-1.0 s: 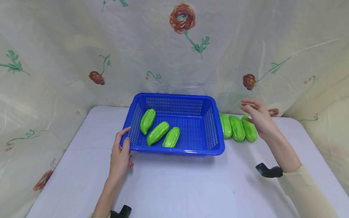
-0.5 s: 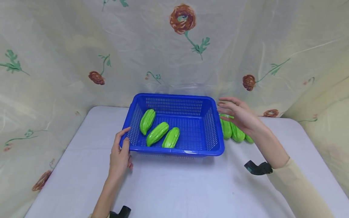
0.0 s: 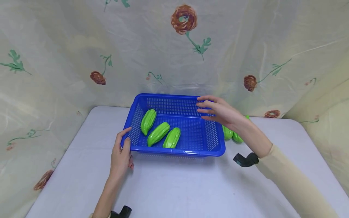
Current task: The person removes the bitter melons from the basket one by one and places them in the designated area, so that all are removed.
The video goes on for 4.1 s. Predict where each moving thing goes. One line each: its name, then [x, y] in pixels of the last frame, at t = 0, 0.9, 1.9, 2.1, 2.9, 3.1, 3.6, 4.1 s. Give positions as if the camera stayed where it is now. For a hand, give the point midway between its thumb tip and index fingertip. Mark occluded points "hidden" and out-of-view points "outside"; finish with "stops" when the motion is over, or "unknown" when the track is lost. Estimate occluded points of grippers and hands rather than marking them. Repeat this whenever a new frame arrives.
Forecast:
green bitter melon: [159, 133] [159, 133] [159, 133] [159, 133] [157, 136] [157, 136] [154, 136] [151, 131]
right hand: [201, 103] [181, 104] [166, 117] [164, 120] [159, 128] [159, 131] [157, 129] [157, 125]

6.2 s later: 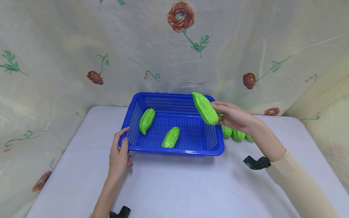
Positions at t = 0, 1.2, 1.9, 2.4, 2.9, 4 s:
green bitter melon: [206, 109] [256, 113] [262, 124] [260, 127] stops
right hand: [210, 106] [260, 112] [265, 121] [265, 123] [265, 123] [238, 105]

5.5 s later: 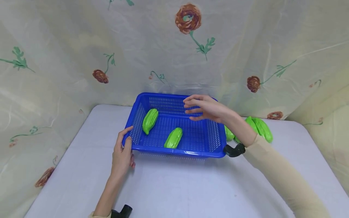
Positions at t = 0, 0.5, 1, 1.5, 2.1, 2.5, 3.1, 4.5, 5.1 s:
green bitter melon: [174, 138] [174, 138] [173, 139] [177, 136] [177, 136] [177, 136] [177, 130] [250, 117] [274, 121]
right hand: [189, 103] [180, 108] [176, 121] [173, 119] [175, 131] [175, 130] [176, 125] [252, 110] [274, 116]

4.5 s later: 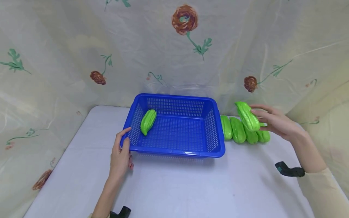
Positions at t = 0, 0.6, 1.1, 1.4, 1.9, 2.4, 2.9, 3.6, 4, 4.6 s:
green bitter melon: [248, 117] [271, 120] [275, 126] [274, 129] stops
right hand: [250, 110] [271, 115] [275, 121] [273, 122] [270, 123] [271, 125] [271, 125] [273, 116] [265, 108] [230, 101]

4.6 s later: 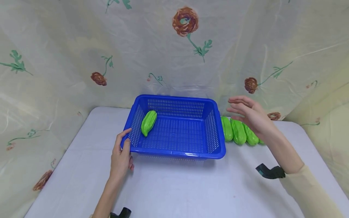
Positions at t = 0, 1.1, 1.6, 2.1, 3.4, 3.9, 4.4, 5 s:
green bitter melon: [149, 122] [149, 122] [149, 122] [149, 122] [147, 122] [147, 123] [147, 122] [147, 107]
right hand: [230, 102] [183, 98] [173, 101] [166, 110] [154, 118] [153, 118] [156, 114] [156, 102]

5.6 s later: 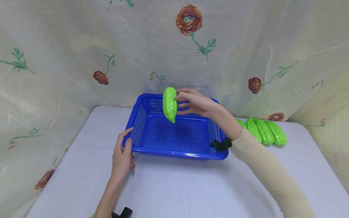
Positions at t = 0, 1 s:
green bitter melon: [170, 104] [214, 104]
right hand: [178, 96] [218, 96]

